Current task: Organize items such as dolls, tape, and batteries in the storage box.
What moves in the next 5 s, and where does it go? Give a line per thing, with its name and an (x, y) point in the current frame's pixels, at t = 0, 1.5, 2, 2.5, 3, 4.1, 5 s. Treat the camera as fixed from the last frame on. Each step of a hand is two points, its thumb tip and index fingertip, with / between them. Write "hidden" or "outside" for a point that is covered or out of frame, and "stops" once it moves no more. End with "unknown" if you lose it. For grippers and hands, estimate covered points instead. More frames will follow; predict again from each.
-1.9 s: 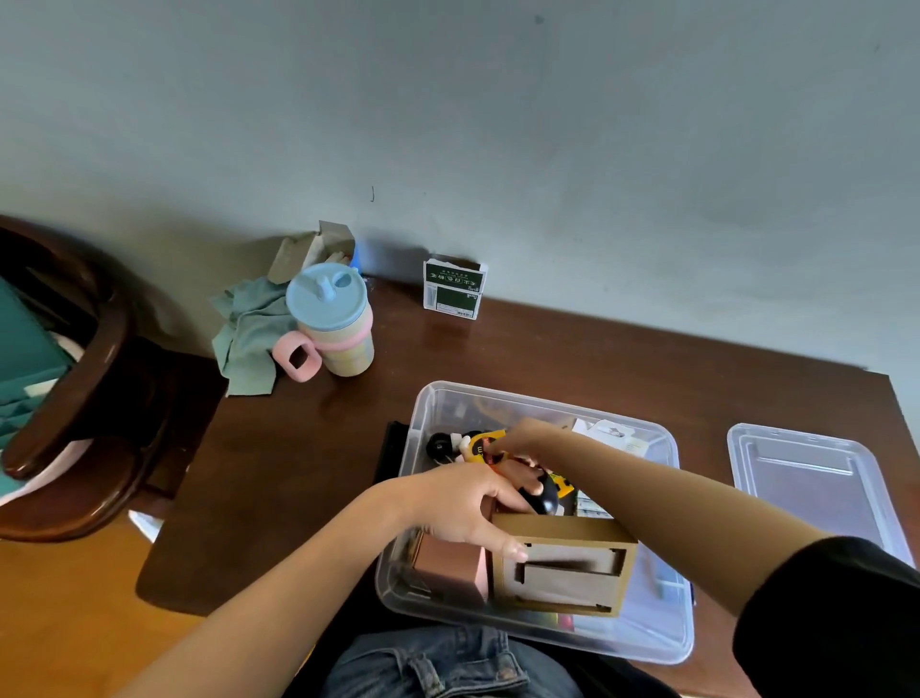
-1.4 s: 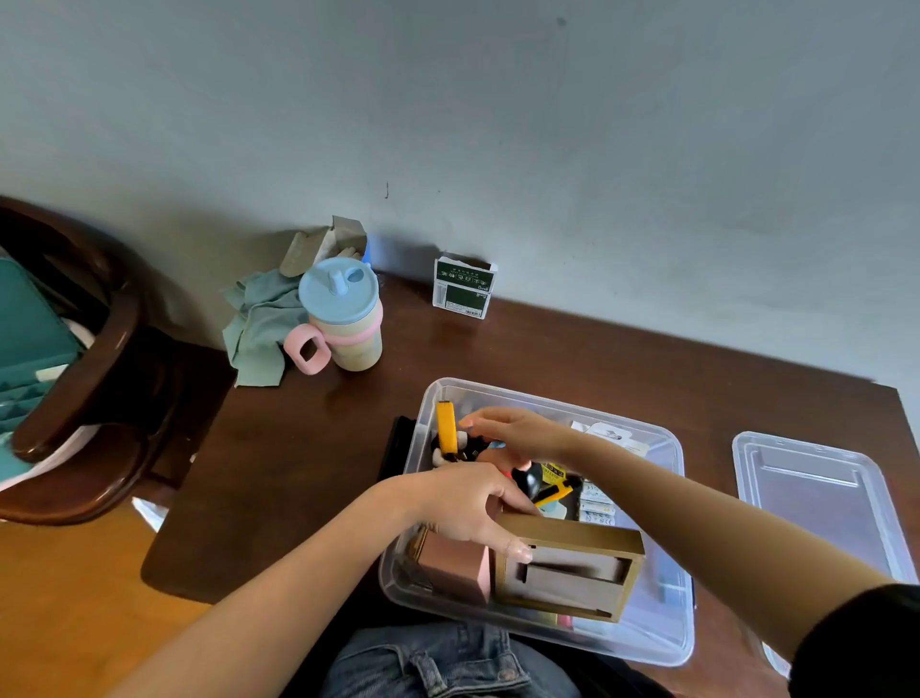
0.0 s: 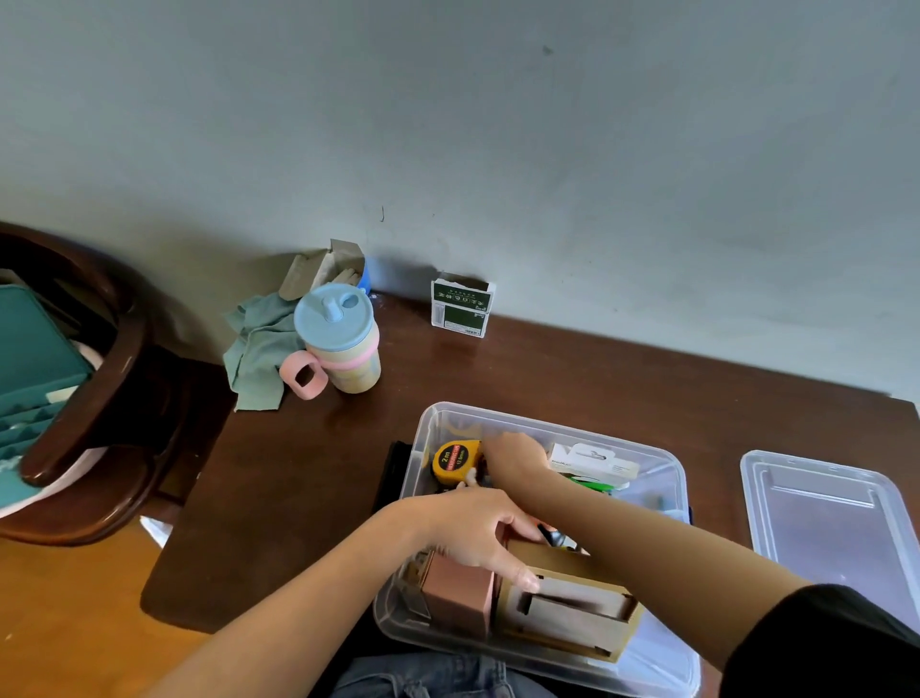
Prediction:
wooden picture frame: (569, 604) (589, 638) (585, 641) (574, 622) (552, 604) (550, 597) (578, 638)
left hand: (545, 571)/(551, 557) (547, 581)/(557, 557) (543, 593)/(555, 570) (543, 590)/(554, 563) (530, 588)/(544, 558) (525, 598)/(537, 567) (525, 602)/(538, 576)
right hand: (502, 457)/(498, 459) (619, 507)/(606, 509) (512, 462)/(489, 462) (472, 468)/(449, 449) (507, 477)/(503, 483) (489, 475)/(484, 485) (610, 541)/(617, 540)

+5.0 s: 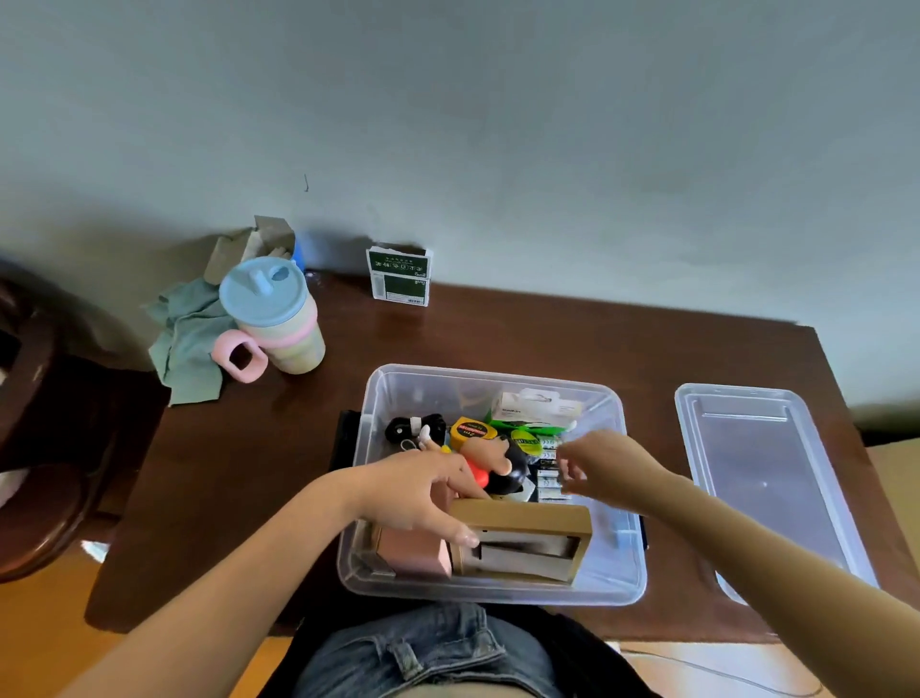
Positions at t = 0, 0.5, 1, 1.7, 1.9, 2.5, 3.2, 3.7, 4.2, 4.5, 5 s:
wooden picture frame: (520, 540) (519, 536) (504, 478) (432, 403) (435, 410) (449, 401) stops
pink box with clear cover: (413, 551) (413, 551) (413, 551) (413, 551) (413, 551) (574, 429) (551, 442) (540, 438) stops
cartoon doll with red shirt: (486, 465) (486, 465) (512, 473) (544, 484) (546, 486) (552, 493) stops
panda-print folding cube: hidden hidden hidden (396, 521) (396, 521) (396, 521) (419, 534) (432, 440) (401, 425) (392, 428) (395, 431)
left hand: (482, 537)/(495, 514) (485, 535)/(497, 508) (455, 463)/(468, 454) (405, 392)/(413, 369) (406, 400)/(412, 374) (429, 465)/(439, 468) (405, 542)/(447, 470) (421, 410)/(420, 374) (391, 389)/(379, 365) (383, 398)/(370, 373) (385, 401)/(372, 374)
right hand: (561, 478)/(568, 476) (553, 460)/(557, 465) (510, 447)/(497, 428) (543, 497)/(549, 455) (468, 537)/(466, 435) (565, 450)/(587, 363) (543, 457)/(564, 391) (501, 497)/(485, 497) (398, 467)/(383, 454) (388, 521)/(416, 505) (418, 509)/(398, 500)

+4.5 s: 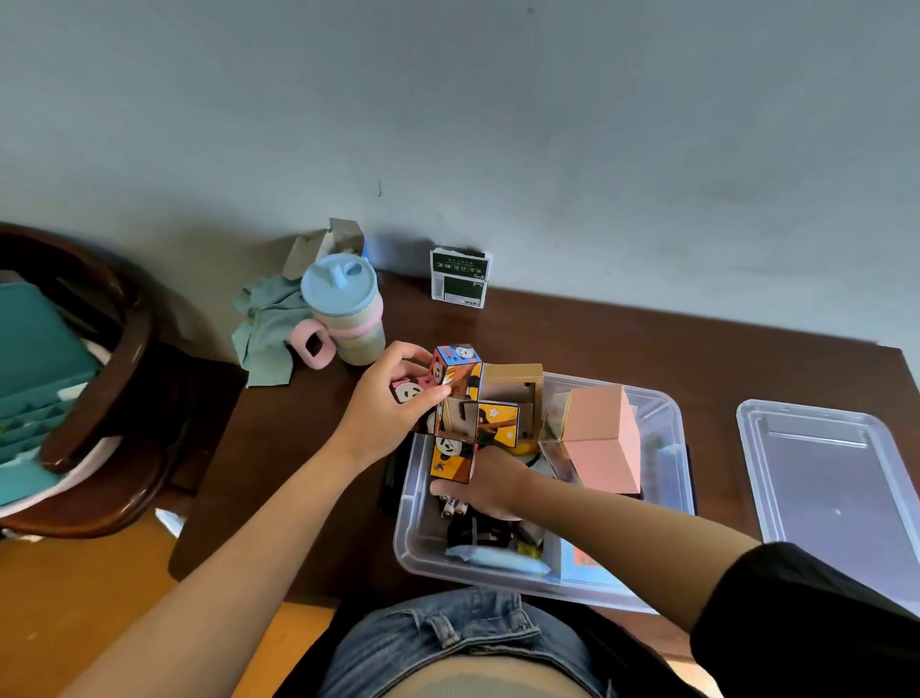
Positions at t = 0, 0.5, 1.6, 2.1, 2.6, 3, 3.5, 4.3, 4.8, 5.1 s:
pink box with clear cover: (595, 439) (595, 439) (595, 439) (572, 492) (526, 516) stops
cartoon doll with red shirt: (604, 496) (604, 496) (604, 496) (604, 496) (616, 492) (575, 444) (557, 437) (573, 450) (548, 460) (548, 460)
panda-print folding cube: (459, 412) (459, 415) (480, 486) (452, 481) (452, 481) (452, 481) (452, 481) (452, 481) (452, 481) (445, 475)
small pack of white batteries: (453, 505) hidden (643, 516) (651, 498) hidden hidden hidden (607, 488) stops
left hand: (445, 387)/(435, 363) (446, 391)/(437, 364) (546, 447)/(544, 438) (582, 454)/(578, 456) (602, 504)/(603, 466) (571, 448)/(560, 411) (558, 446)/(540, 407) (504, 431)/(511, 419) (441, 438)/(424, 435) (430, 429)/(424, 436)
right hand: (440, 508)/(467, 497) (467, 501)/(449, 491) (650, 515)/(651, 509) (652, 492)/(652, 491) (662, 488)/(652, 482) (652, 478)/(628, 477) (614, 469)/(597, 471) (601, 430)/(598, 439) (455, 474)/(460, 476) (465, 470)/(436, 443)

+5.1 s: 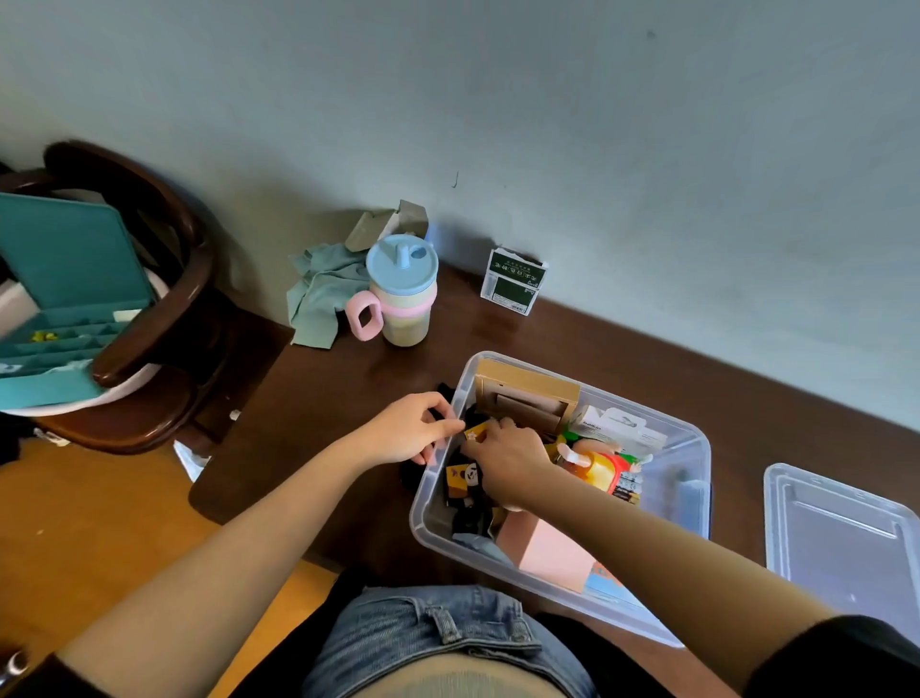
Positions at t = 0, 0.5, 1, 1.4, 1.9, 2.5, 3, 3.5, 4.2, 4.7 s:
cartoon doll with red shirt: (599, 466) (599, 466) (599, 466) (599, 466) (599, 466) (701, 531) (703, 471) (701, 493) (688, 487) (576, 465)
panda-print folding cube: (467, 468) (503, 479) (503, 479) (503, 479) (503, 479) (503, 479) (503, 479) hidden hidden hidden
small pack of white batteries: hidden (465, 481) hidden hidden hidden (693, 487) (693, 486) (672, 485) (690, 470) (675, 473)
left hand: (462, 420)/(454, 426) (461, 420)/(451, 427) (462, 419)/(452, 427) (462, 420)/(452, 427) (480, 401)/(488, 377) (637, 539)/(651, 510) (619, 434)/(619, 436) (613, 458)/(620, 439) (618, 509)/(630, 441) (515, 478)/(525, 399)
right hand: (485, 468)/(461, 435) (467, 442)/(487, 449) (474, 476)/(473, 479) (464, 479)/(467, 489) (566, 441)/(585, 472) (690, 495)/(692, 521) (684, 490)/(701, 522) (657, 484)/(672, 515) (679, 479)/(673, 502) (669, 482)/(662, 506)

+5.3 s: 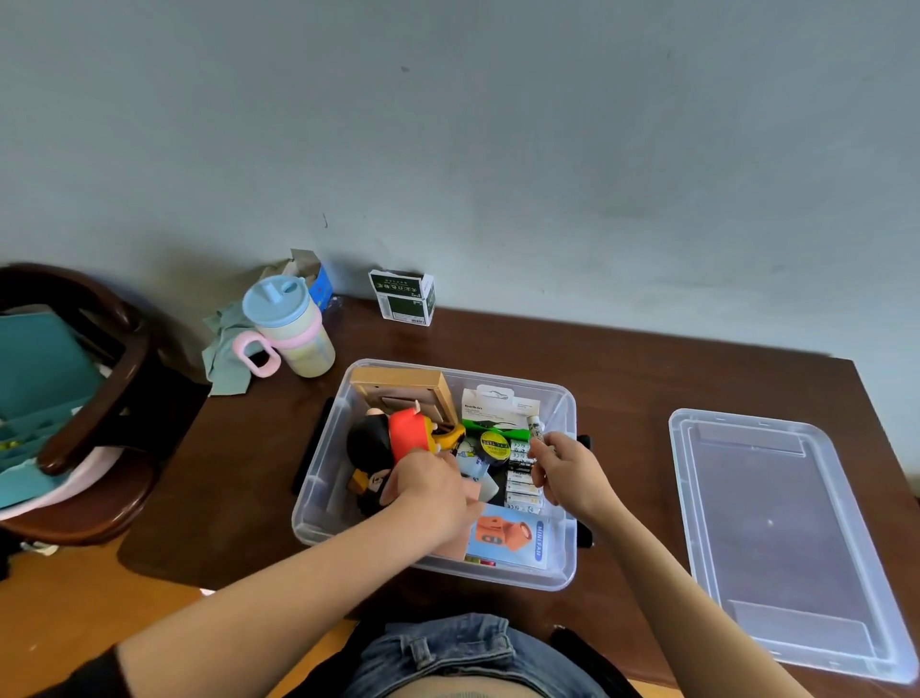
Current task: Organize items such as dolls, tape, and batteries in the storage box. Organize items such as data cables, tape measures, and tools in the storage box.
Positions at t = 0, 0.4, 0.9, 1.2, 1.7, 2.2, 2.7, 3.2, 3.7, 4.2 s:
pink box with clear cover: (450, 535) (383, 510) (352, 491) stops
blue mini fan box: (507, 535) (507, 535) (507, 535) (508, 542) (429, 424) (421, 421) (422, 423) (420, 422) (408, 415) (376, 385)
small pack of white batteries: (536, 430) (545, 444) (545, 449) (549, 447) (495, 463) (457, 474) (428, 482) (428, 475) (428, 466) (428, 456)
left hand: (477, 492)/(440, 449) (422, 487)/(409, 447) (489, 496)/(489, 459) (495, 559)/(505, 502) (438, 438)/(409, 418) (422, 430)/(417, 405) (422, 432)/(426, 400) (422, 427)/(422, 397) (408, 424)/(409, 395) (379, 397)/(376, 370)
right hand: (533, 439)/(531, 463) (530, 442)/(531, 467) (527, 445)/(531, 470) (530, 445)/(532, 468) (535, 475)/(532, 486) (538, 492)/(533, 496) (529, 511)/(530, 512) (544, 501)/(528, 500) (464, 497)/(495, 481) (516, 459)/(503, 441)

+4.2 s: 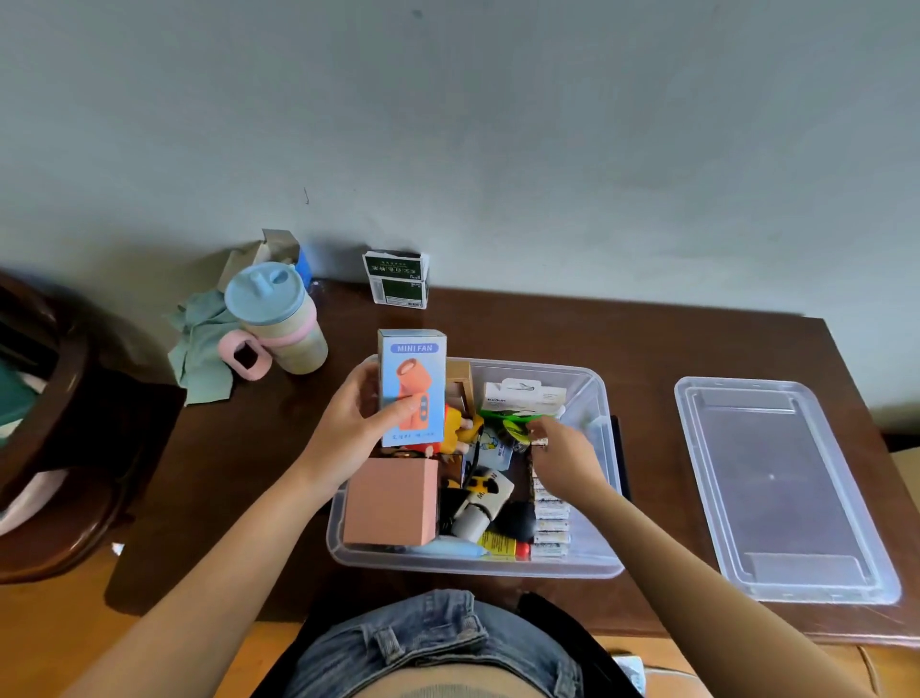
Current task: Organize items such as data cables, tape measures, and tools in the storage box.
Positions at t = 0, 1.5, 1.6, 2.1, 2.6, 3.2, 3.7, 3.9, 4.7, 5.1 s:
panda-print folding cube: hidden (455, 475) (455, 475) (455, 475) (453, 480) (529, 492) (526, 500) (510, 492) (391, 483) (401, 487)
blue mini fan box: (413, 387) (403, 410) (398, 406) (403, 388) (391, 403) (376, 399) (378, 403) (376, 405) (338, 359) (398, 366)
light blue cartoon packet: (494, 449) (478, 447) (477, 443) (510, 529) (510, 545) stops
left hand: (416, 401)/(407, 369) (409, 421)/(395, 389) (406, 420)/(392, 387) (409, 407)/(401, 372) (396, 417)/(384, 386) (383, 412)/(375, 384) (383, 414)/(376, 389) (383, 414)/(376, 389) (349, 373)/(338, 342) (408, 382)/(393, 348)
right hand: (545, 445)/(526, 426) (472, 465)/(491, 454) (469, 461)/(495, 459) (536, 551)/(519, 508) (448, 510)/(454, 460) (549, 506)/(544, 468) (535, 527)/(552, 482) (522, 507)/(527, 469) (422, 456)/(450, 483) (493, 451)/(517, 436)

